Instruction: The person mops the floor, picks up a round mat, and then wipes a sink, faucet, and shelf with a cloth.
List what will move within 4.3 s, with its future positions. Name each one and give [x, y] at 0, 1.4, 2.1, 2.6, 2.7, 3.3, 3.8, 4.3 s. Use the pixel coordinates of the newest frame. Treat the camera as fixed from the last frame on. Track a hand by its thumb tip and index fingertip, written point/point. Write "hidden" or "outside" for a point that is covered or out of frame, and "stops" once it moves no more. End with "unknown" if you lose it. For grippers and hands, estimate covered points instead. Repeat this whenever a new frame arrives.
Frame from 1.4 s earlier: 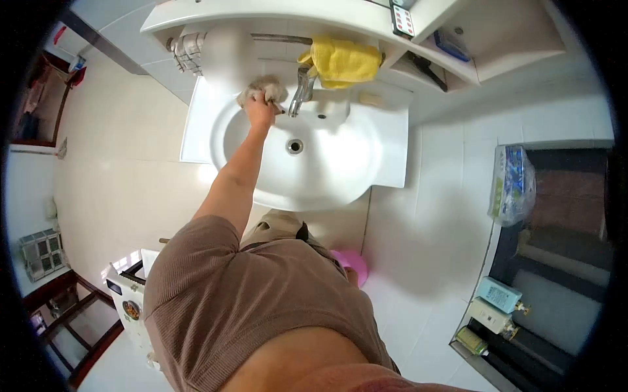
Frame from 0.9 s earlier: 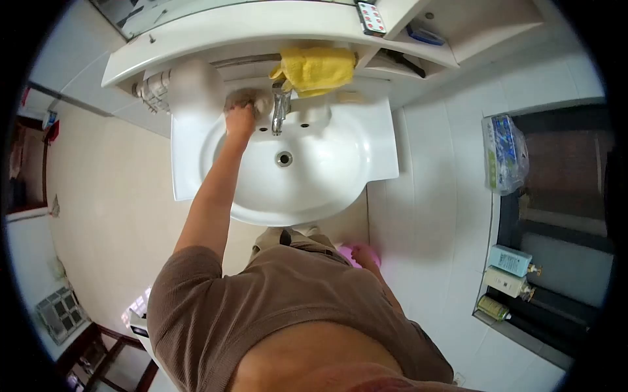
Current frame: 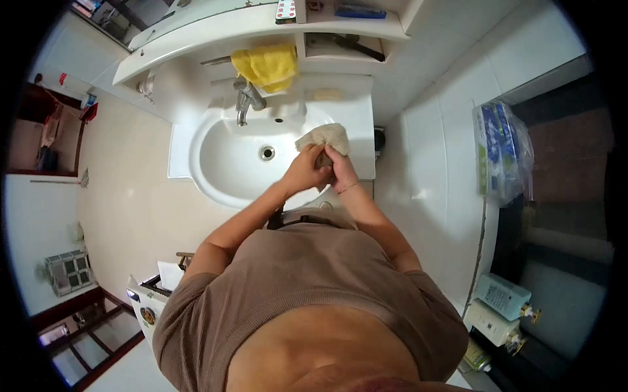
beige cleaning cloth: [325, 140] [375, 107] [348, 70] [323, 71] [305, 80] [317, 56] [308, 60] [328, 120]
black comb: [361, 49] [352, 54] [281, 138] [252, 143] [252, 146] [246, 153] [248, 151] [245, 156]
left hand: [326, 162]/[324, 142] [334, 55]/[342, 45] [270, 139]/[271, 123] [247, 147]/[246, 133] [247, 151]/[245, 137] [243, 157]/[240, 144] [245, 155]/[243, 143] [244, 160]/[241, 150]
right hand: [329, 142]/[318, 142] [367, 105]/[377, 91] [357, 48]/[362, 54] [334, 47]/[336, 42] [320, 52]/[324, 49] [326, 30]/[333, 25] [320, 34]/[329, 34] [336, 110]/[339, 99]

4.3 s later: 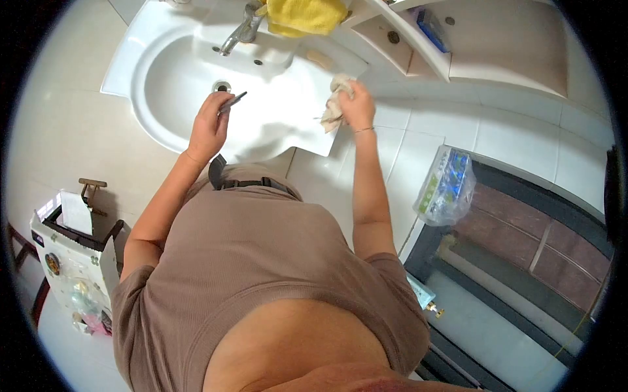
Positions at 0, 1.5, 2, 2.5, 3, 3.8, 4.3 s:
beige cleaning cloth: [338, 101] [311, 126] [311, 126] [311, 126] [311, 126] [311, 126] [303, 130]
black comb: [231, 102] [231, 117] [217, 125] [216, 124] [215, 122] [209, 121] [220, 117]
small round dark metal piece: [394, 37] [446, 63] stops
left hand: [227, 108]/[231, 94] [228, 121]/[232, 108] [216, 128]/[218, 115] unknown
right hand: [342, 91]/[348, 81] [444, 64]/[453, 64] [382, 48]/[382, 44] [385, 29]/[384, 26] [385, 31]/[381, 25] [388, 45]/[389, 42] [313, 108]/[320, 108]

